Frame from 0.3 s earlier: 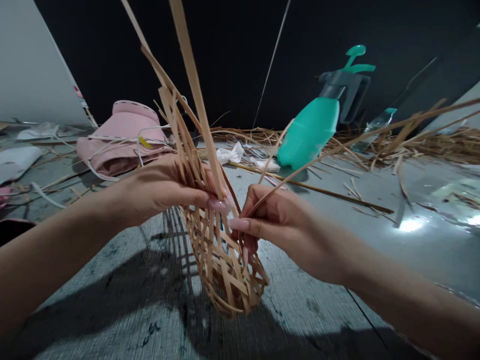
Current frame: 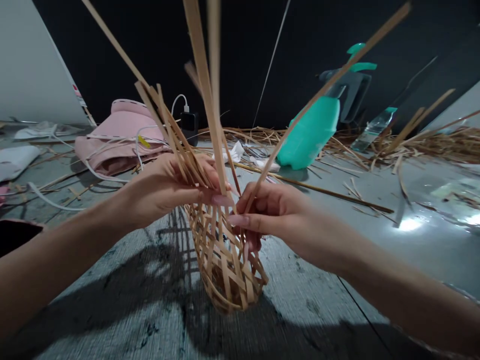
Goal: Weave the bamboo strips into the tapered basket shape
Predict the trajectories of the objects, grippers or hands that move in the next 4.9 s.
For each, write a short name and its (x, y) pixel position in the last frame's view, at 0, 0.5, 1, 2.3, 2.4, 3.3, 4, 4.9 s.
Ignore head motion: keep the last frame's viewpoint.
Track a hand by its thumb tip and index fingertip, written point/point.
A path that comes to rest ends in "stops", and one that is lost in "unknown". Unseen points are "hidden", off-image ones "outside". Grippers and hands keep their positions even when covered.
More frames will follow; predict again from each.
left hand: (228, 199)/(230, 200) (232, 201)/(227, 195) (227, 199)/(232, 187) (228, 194)/(227, 195) (229, 193)/(225, 195) (232, 190)/(228, 188) (233, 191)/(235, 188) (233, 184)/(235, 182)
right hand: (219, 221)/(243, 215) (220, 220)/(235, 222) (211, 204)/(233, 213) (210, 220)/(226, 222) (212, 219)/(224, 223) (222, 207)/(230, 212) (225, 209)/(235, 219) (214, 198)/(223, 196)

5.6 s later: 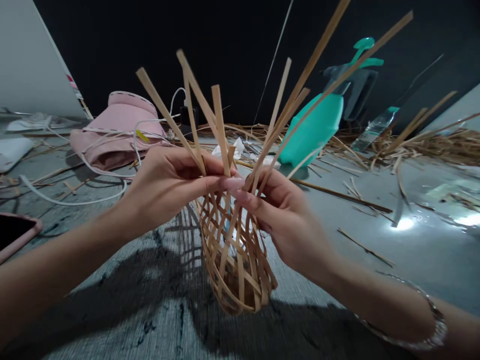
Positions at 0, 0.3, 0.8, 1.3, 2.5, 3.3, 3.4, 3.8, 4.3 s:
partly woven bamboo basket: (235, 243) (234, 243) (234, 244) (231, 244) (228, 250) (233, 252) (234, 253) stops
left hand: (240, 183)/(241, 179) (242, 181)/(230, 178) (234, 177)/(229, 175) (234, 179)/(229, 175) (223, 179)/(215, 183) (228, 182)/(223, 179) (231, 183)/(225, 179) stops
right hand: (230, 189)/(237, 186) (228, 189)/(241, 186) (234, 190)/(247, 186) (227, 194)/(244, 189) (222, 202)/(242, 205) (225, 187)/(230, 189) (225, 189)/(230, 186) (228, 187)/(246, 184) (219, 190)/(230, 183)

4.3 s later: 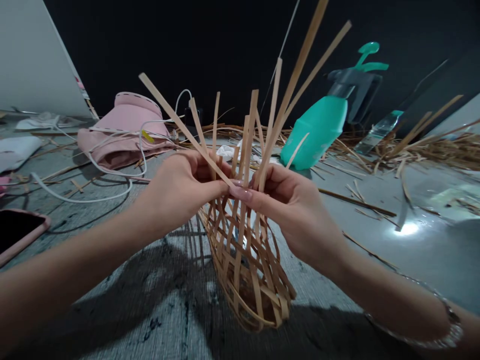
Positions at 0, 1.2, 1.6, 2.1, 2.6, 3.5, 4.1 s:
left hand: (240, 185)/(235, 177) (250, 182)/(242, 186) (250, 183)/(243, 185) (247, 181)/(241, 183) (246, 183)/(244, 181) (239, 207)/(250, 194) (234, 206)/(255, 192)
right hand: (229, 189)/(238, 183) (237, 199)/(244, 182) (239, 198)/(242, 181) (233, 188)/(238, 180) (241, 187)/(247, 179) (238, 188)/(245, 186) (239, 187)/(247, 186)

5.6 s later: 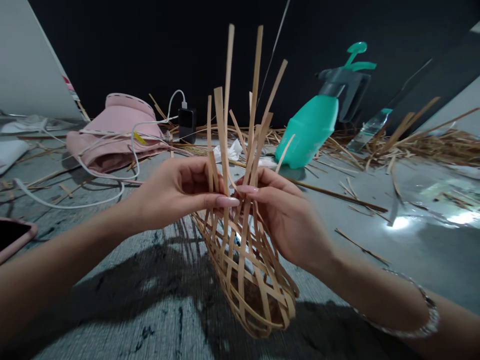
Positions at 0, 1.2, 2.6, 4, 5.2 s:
left hand: (235, 207)/(239, 191) (238, 209)/(243, 189) (238, 196)/(232, 191) (236, 195)/(237, 191) (243, 199)/(245, 191)

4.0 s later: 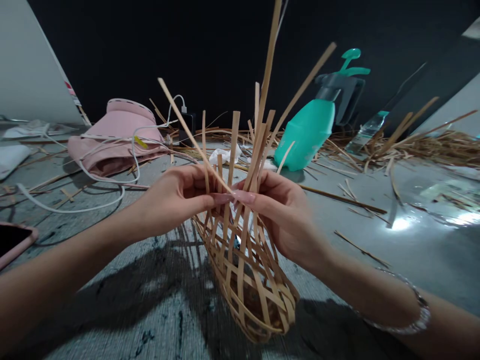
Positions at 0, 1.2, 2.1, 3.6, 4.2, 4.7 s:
partly woven bamboo basket: (244, 260) (249, 262) (245, 257) (258, 248) stops
left hand: (233, 200)/(234, 195) (240, 203)/(242, 196) (241, 195)/(234, 186) (233, 195)/(230, 170) (231, 197)/(233, 192) (231, 196)/(229, 195)
right hand: (235, 191)/(240, 189) (243, 192)/(244, 191) (234, 205)/(238, 190) (234, 196)/(239, 189) stops

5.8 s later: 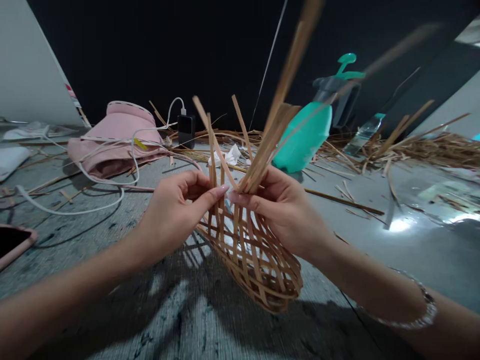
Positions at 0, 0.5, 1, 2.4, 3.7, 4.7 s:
left hand: (229, 188)/(218, 197) (232, 191)/(228, 198) (234, 191)/(235, 195) (233, 192)/(233, 203) (231, 199)/(240, 204) (233, 198)/(239, 204)
right hand: (229, 195)/(245, 191) (233, 194)/(237, 187) (234, 196)/(232, 180) (232, 193)/(232, 183) (233, 183)/(233, 181) (235, 187)/(237, 184)

